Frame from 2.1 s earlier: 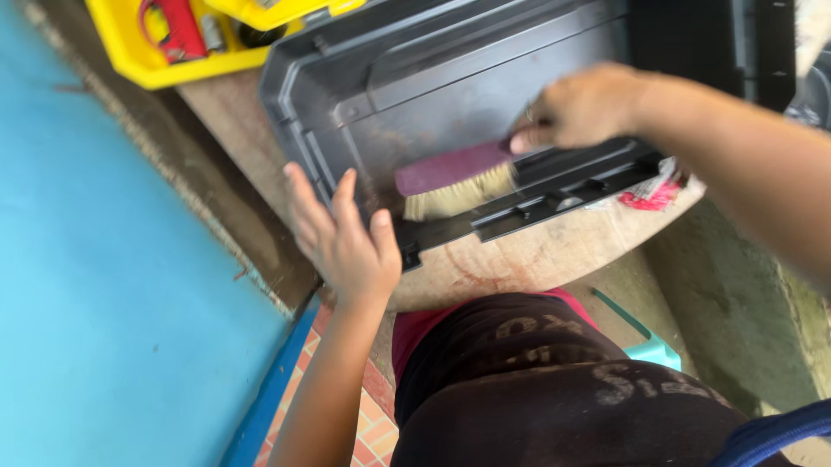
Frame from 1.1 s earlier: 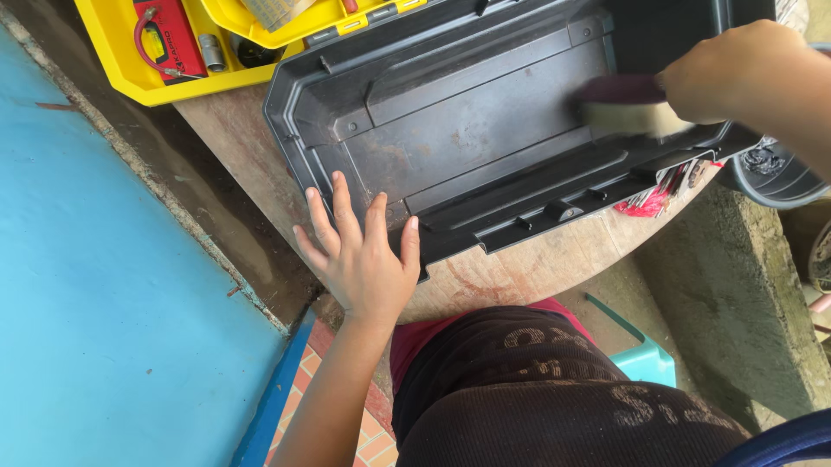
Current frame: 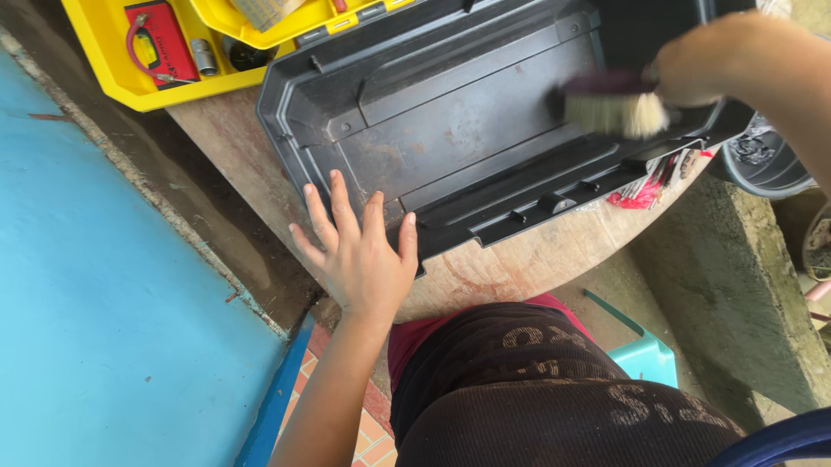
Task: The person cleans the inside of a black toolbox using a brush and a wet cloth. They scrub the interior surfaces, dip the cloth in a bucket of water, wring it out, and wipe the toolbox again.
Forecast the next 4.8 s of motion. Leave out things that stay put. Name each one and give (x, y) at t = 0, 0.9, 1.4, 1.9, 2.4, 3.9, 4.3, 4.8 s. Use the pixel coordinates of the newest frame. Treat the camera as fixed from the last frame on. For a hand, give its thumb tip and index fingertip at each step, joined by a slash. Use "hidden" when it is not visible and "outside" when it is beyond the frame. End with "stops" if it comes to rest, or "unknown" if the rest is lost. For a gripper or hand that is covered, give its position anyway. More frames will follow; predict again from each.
purple hand brush with cream bristles: (649, 91) (471, 139) (521, 81) (530, 80) (529, 129) (538, 93) (537, 104) (515, 138)
black toolbox with yellow lid: (487, 114) (569, 111) (559, 85) (564, 82) (563, 86) (526, 101) (535, 97) (534, 98)
left hand: (408, 218)/(377, 199) (489, 142)/(469, 120) (513, 95)/(511, 65) (523, 98)/(517, 61) (527, 145)/(531, 119) (552, 112)/(551, 106) (549, 117)/(549, 111) (538, 136)/(539, 128)
right hand: (685, 89)/(678, 88) (720, 92)/(741, 73) (711, 72)/(723, 53) (712, 72)/(716, 66) (721, 80)/(725, 61) (708, 88)/(711, 88) (709, 84)/(716, 75) (707, 83)/(712, 73)

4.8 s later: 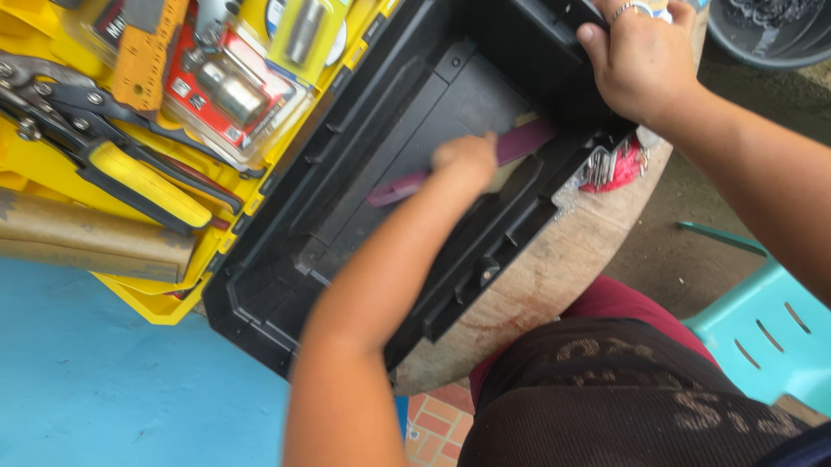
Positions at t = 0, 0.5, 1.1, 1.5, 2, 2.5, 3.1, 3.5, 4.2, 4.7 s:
purple hand brush with cream bristles: (465, 165) (452, 128) (451, 115) (446, 118) (412, 218) (480, 163) (483, 170) (350, 241) (422, 138) (355, 202)
black toolbox with yellow lid: (409, 175) (411, 173) (412, 175) (409, 175) (419, 163) (421, 163) (414, 159) (410, 158) (410, 170) (416, 161)
left hand: (483, 152)/(485, 140) (469, 140)/(472, 124) (469, 128)/(466, 120) (464, 138)/(465, 110) (427, 226)/(428, 208) (486, 172)/(484, 145) (477, 193)/(472, 186) (375, 258)/(373, 236) (420, 151)/(408, 114) (358, 225)/(339, 212)
right hand: (592, 29)/(597, 12) (594, 29)/(599, 11) (594, 30)/(595, 8) (591, 33)/(596, 18) (599, 26)/(606, 9) (596, 16)/(614, 31) (606, 20)/(616, 35) (613, 22)/(616, 32) (593, 27)/(599, 14) (594, 20)/(602, 15)

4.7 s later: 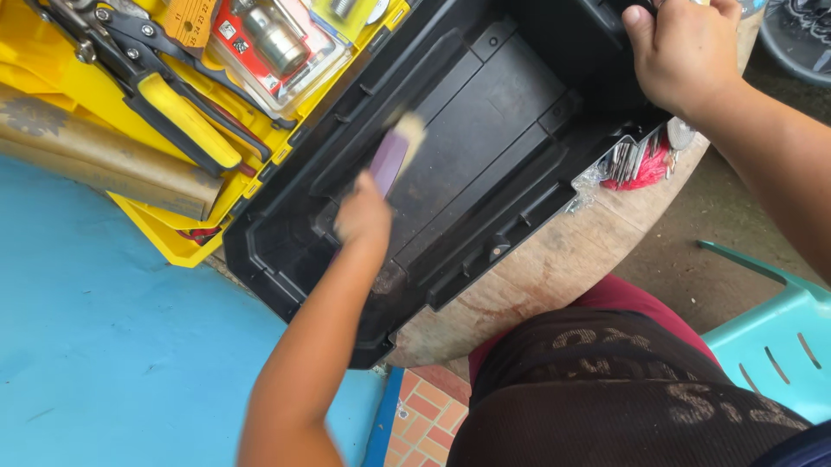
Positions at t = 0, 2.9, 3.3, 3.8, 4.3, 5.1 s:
purple hand brush with cream bristles: (379, 182) (429, 130) (489, 154) (386, 151) (353, 242) (468, 209)
black toolbox with yellow lid: (444, 145) (437, 149) (437, 140) (437, 141) (443, 134) (413, 194)
left hand: (379, 205)/(362, 189) (475, 154)/(460, 132) (510, 165)/(494, 136) (421, 166)/(399, 133) (376, 239)/(364, 222) (497, 239)/(481, 219)
right hand: (638, 23)/(646, 19) (630, 18)/(643, 31) (641, 10)/(653, 28) (646, 3)/(659, 22) outside/(662, 12) (434, 212)/(443, 173)

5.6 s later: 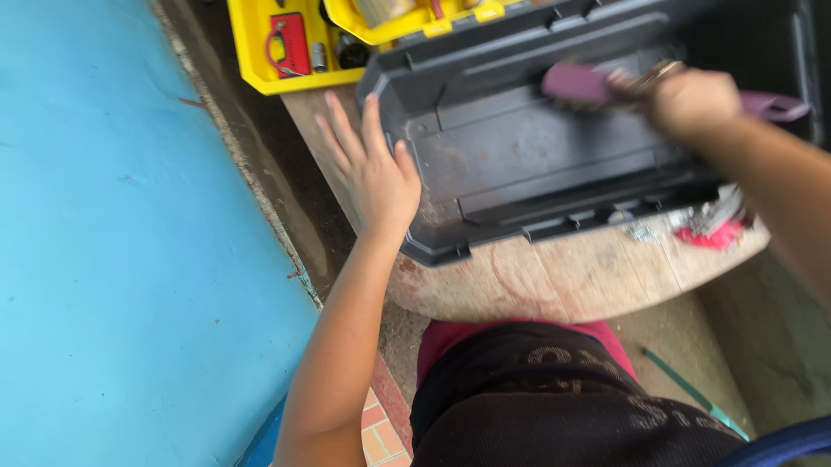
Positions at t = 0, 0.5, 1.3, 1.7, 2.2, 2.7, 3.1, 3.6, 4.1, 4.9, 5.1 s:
purple hand brush with cream bristles: (662, 93) (528, 132) (638, 132) (644, 113) (607, 127) (615, 128) (573, 168) (621, 110) (594, 149) (570, 135) (570, 135)
black toolbox with yellow lid: (565, 123) (560, 123) (568, 125) (565, 129) (558, 131) (563, 133) (564, 133) (567, 130) (586, 123) (580, 94) (580, 92)
left hand: (401, 148)/(371, 97) (377, 159)/(347, 100) (381, 159)/(349, 92) (385, 160)/(355, 94) (383, 159)/(354, 94) (385, 157)/(357, 94) (385, 159)/(357, 93) (388, 156)/(360, 92) (394, 140)/(369, 87) (512, 182)/(499, 153) (464, 197)/(462, 172)
right hand: (633, 107)/(610, 76) (506, 148)/(478, 124) (595, 134)/(609, 135) (625, 139)/(604, 119) (582, 164)/(577, 142) (597, 161)/(568, 145) (536, 198)/(518, 185) (614, 133)/(577, 112) (527, 180)/(506, 151) (700, 216)/(717, 195) (645, 194)/(649, 180)

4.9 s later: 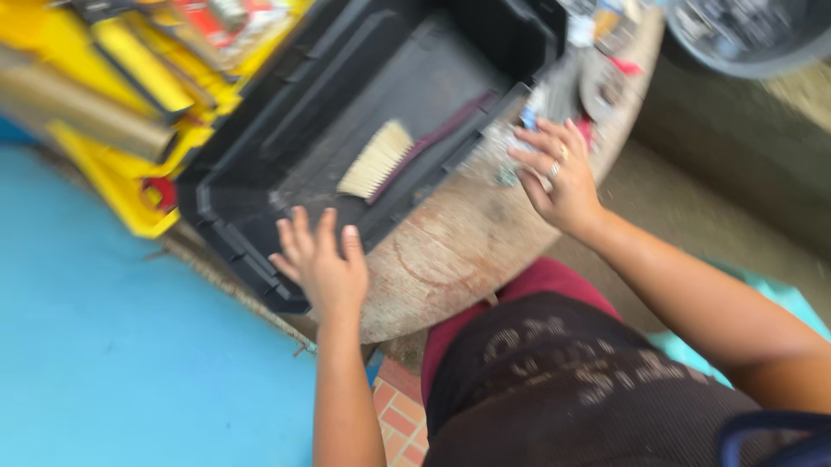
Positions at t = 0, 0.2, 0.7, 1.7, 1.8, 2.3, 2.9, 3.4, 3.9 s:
black toolbox with yellow lid: (377, 130) (351, 140) (324, 178) (276, 185) (276, 183) (268, 200) (280, 180) (313, 186) (313, 175)
left hand: (349, 230)/(330, 212) (319, 261)/(311, 241) (238, 271)/(208, 254) (246, 261)/(223, 241) (247, 261)/(225, 241) (244, 273)/(220, 255) (281, 258)/(261, 250) (274, 264)/(246, 259) (272, 269)/(244, 264)
right hand: (518, 175)/(508, 157) (432, 194)/(411, 189) (336, 239)/(311, 232) (374, 257)/(372, 258) (375, 259)/(375, 256) (361, 248)/(358, 249) (173, 300)/(161, 301) (249, 242)/(237, 246) (359, 239)/(351, 236)

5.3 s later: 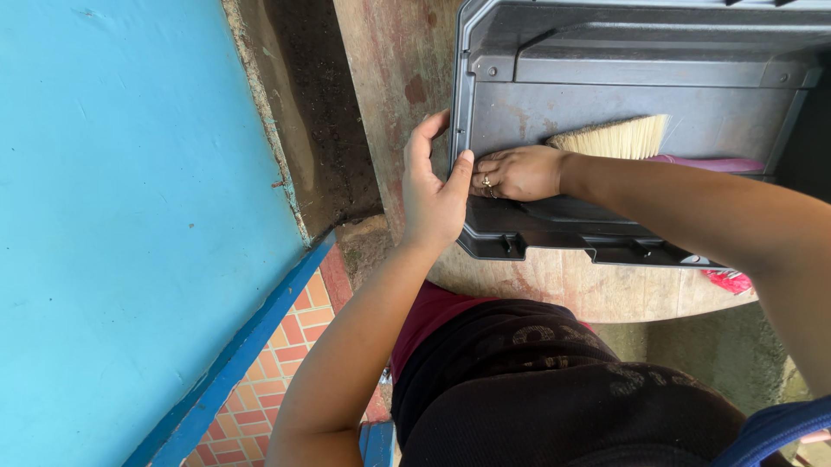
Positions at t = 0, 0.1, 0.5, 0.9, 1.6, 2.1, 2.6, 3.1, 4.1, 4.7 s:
black toolbox with yellow lid: (636, 127) (638, 127) (636, 128) (638, 127) (656, 144) (653, 136) (648, 130) (647, 132) (644, 131) (662, 126)
right hand: (501, 194)/(473, 192) (503, 194)/(479, 192) (509, 191)/(482, 192) (508, 194)/(505, 191) (517, 143)/(508, 136) (374, 105)/(356, 83) (504, 110)/(490, 102) (528, 167)/(511, 155) (514, 191)/(510, 190) (508, 113)/(500, 94)

